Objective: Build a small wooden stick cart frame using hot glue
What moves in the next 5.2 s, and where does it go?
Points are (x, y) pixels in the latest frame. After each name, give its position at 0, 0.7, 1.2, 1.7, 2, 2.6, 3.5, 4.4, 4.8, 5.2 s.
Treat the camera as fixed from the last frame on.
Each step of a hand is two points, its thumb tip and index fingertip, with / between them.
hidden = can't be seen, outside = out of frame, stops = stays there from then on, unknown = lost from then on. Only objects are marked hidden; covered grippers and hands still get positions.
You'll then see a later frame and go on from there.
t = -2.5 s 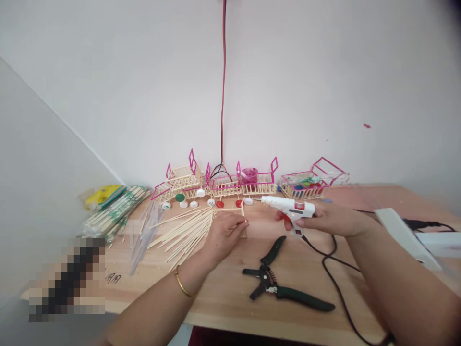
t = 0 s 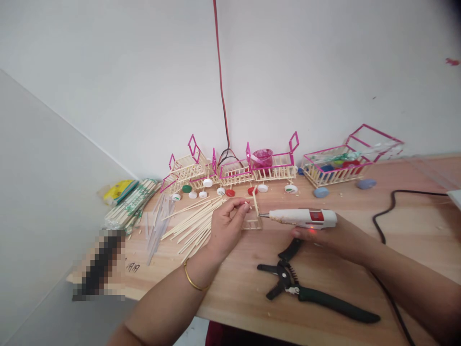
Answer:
white hot glue gun: (308, 219) (308, 219) (308, 220) (307, 221) (308, 226) (307, 242) (286, 239) (286, 239) hidden hidden
short wooden stick piece: hidden hidden hidden hidden hidden (252, 197) (268, 210) (259, 216) stops
left hand: (247, 206)/(249, 204) (247, 206)/(249, 204) (247, 206)/(249, 205) (248, 206)/(249, 204) (247, 206)/(249, 203) (254, 217)/(253, 198) (263, 223)/(253, 200) (261, 221)/(253, 221) stops
right hand: (289, 231)/(281, 221) (289, 232)/(284, 226) (289, 231)/(284, 225) (289, 228)/(297, 231) (312, 238)/(303, 223) (316, 235)/(307, 228) (274, 213)/(273, 214) (266, 213)/(266, 216) stops

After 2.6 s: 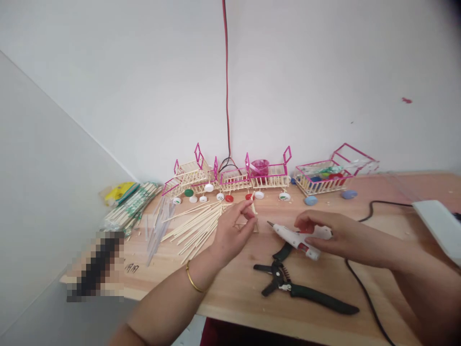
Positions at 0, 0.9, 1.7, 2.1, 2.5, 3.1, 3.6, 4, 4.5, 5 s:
white hot glue gun: (298, 241) (274, 236) stops
short wooden stick piece: (251, 201) (265, 212) (257, 218) (257, 218) (257, 218) (257, 218) (257, 218) (257, 219) (256, 218) hidden
left hand: (253, 218)/(252, 201) (261, 225)/(252, 204) (258, 224)/(251, 223) (259, 224)/(251, 225) (259, 223)/(251, 225) (259, 222)/(252, 225) (258, 222)/(252, 226) (259, 221)/(252, 221) (258, 220)/(254, 222) (254, 217)/(256, 218)
right hand: (306, 235)/(299, 230) (270, 215)/(269, 216) (263, 215)/(263, 218) (262, 215)/(262, 218) (262, 215)/(262, 218) (262, 217)/(261, 216) stops

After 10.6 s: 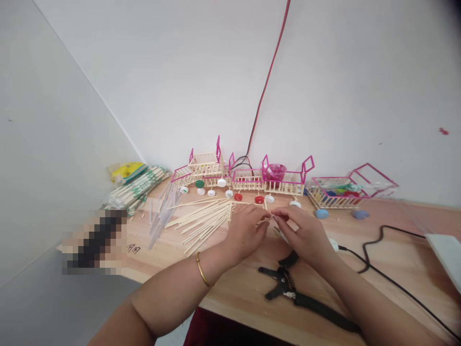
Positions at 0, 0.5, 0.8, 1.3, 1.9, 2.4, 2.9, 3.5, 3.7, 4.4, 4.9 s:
left hand: (268, 223)/(271, 219) (268, 222)/(272, 219) (269, 222)/(272, 218) (270, 222)/(271, 218) (270, 222)/(271, 220) (271, 223)/(270, 219) (274, 227)/(264, 220) (268, 224)/(264, 227) (266, 224)/(264, 226) (242, 219)/(242, 219) (241, 220)/(241, 215)
right hand: (277, 217)/(271, 216) (277, 217)/(271, 215) (278, 217)/(273, 212) (279, 217)/(275, 214) (277, 217)/(272, 215) (279, 218)/(275, 212) (281, 217)/(277, 211) (286, 215)/(282, 209) (290, 215)/(287, 209) (295, 216)/(292, 212) (298, 217)/(293, 215)

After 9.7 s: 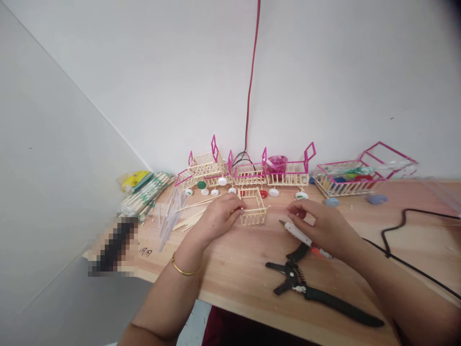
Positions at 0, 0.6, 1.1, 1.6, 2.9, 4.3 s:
left hand: (243, 210)/(248, 210) (241, 208)/(246, 211) (241, 209)/(246, 212) (239, 212)/(247, 208) (226, 189)/(219, 208) (238, 225)/(246, 214)
right hand: (293, 215)/(290, 214) (292, 215)/(289, 214) (292, 215)/(289, 214) (292, 215)/(289, 214) (285, 215)/(282, 216) (271, 220)/(263, 215)

